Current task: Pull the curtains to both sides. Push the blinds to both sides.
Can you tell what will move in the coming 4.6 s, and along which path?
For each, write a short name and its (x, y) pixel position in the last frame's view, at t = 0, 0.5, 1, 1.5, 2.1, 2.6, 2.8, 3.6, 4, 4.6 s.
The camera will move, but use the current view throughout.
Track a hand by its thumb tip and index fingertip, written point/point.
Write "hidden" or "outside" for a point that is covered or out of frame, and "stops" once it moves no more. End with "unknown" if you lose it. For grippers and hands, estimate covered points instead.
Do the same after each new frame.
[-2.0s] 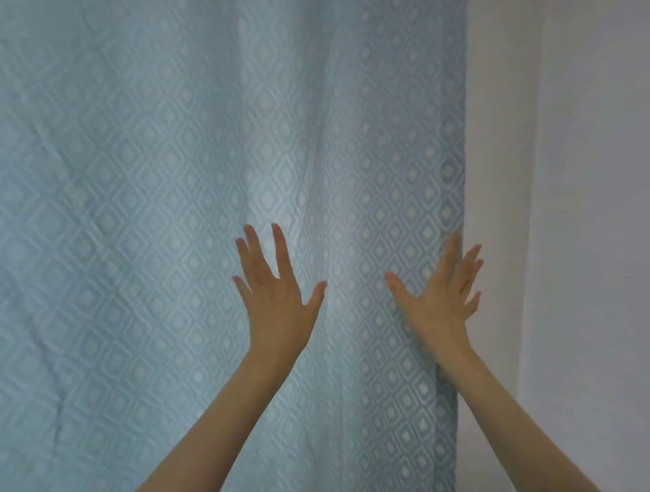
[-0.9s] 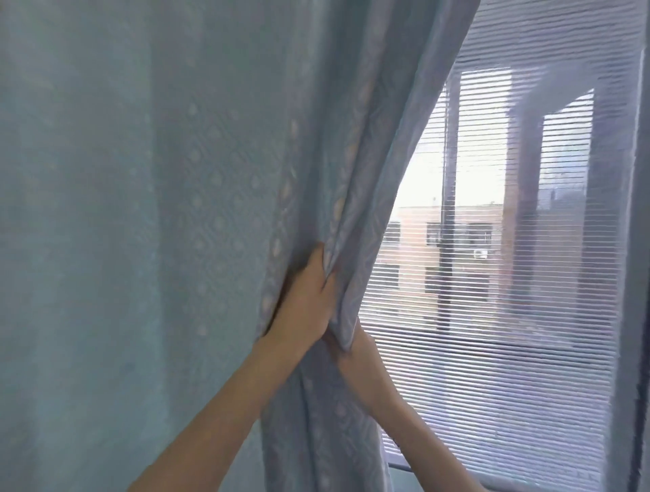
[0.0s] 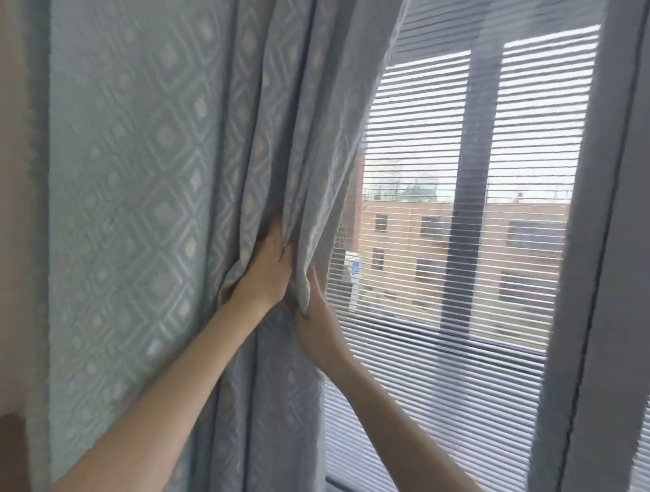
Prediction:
blue diamond-patterned curtain: (198, 243) (105, 214) (68, 228) (34, 230) (18, 238) (41, 228) (99, 224) hidden hidden hidden
sliding window sash with built-in blinds: (642, 446) (642, 446) (642, 446) (642, 446) (642, 446) (642, 446) (642, 446) (642, 446) (642, 446) outside
left hand: (289, 240)/(283, 215) (192, 218)/(196, 199) (139, 220)/(139, 200) (106, 216)/(111, 199) (110, 225)/(114, 213) (138, 212)/(97, 182) (205, 213)/(178, 165) outside outside outside
right hand: (295, 303)/(311, 251) (201, 282)/(212, 236) (146, 276)/(162, 233) (109, 275)/(131, 235) (106, 277)/(132, 241) (155, 309)/(177, 271) (212, 341)/(227, 312) outside outside outside

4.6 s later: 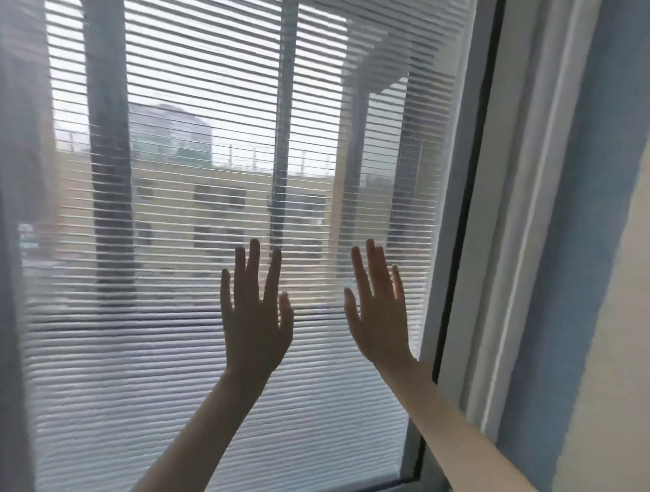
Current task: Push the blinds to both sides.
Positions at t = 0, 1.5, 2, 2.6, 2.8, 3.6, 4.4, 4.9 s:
sliding window sash with built-in blinds: (244, 213) (258, 243) (196, 231) (176, 230) (163, 229) (97, 232) (14, 218) (39, 209)
left hand: (277, 289)/(269, 248) (221, 284)/(218, 242) (186, 303)/(169, 265) (247, 324)/(217, 285) (230, 325)/(198, 284) (91, 321)/(15, 276) outside outside
right hand: (349, 284)/(355, 248) (305, 278)/(318, 241) (246, 276)/(241, 239) (326, 300)/(355, 259) (310, 302)/(339, 260) (208, 306)/(242, 261) (125, 319)/(145, 291) (147, 339)/(181, 285)

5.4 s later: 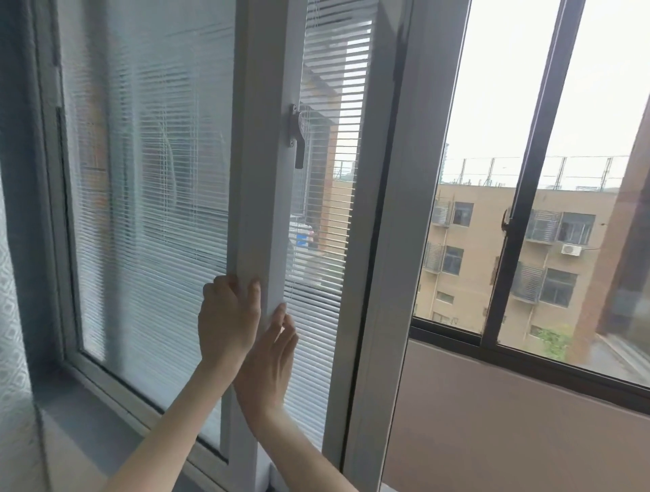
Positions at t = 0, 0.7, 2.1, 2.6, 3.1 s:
sliding window sash with blinds and latch handle: (152, 208) (187, 213) (256, 215) (256, 229) (235, 235)
left hand: (254, 279)/(239, 285) (245, 310)/(269, 292) (333, 344)/(357, 326) (354, 349)/(366, 328) (354, 350)/(362, 326)
right hand: (238, 334)/(289, 303) (270, 365)/(305, 320) (356, 400)/(428, 349) (360, 400)/(423, 345) (356, 398)/(418, 344)

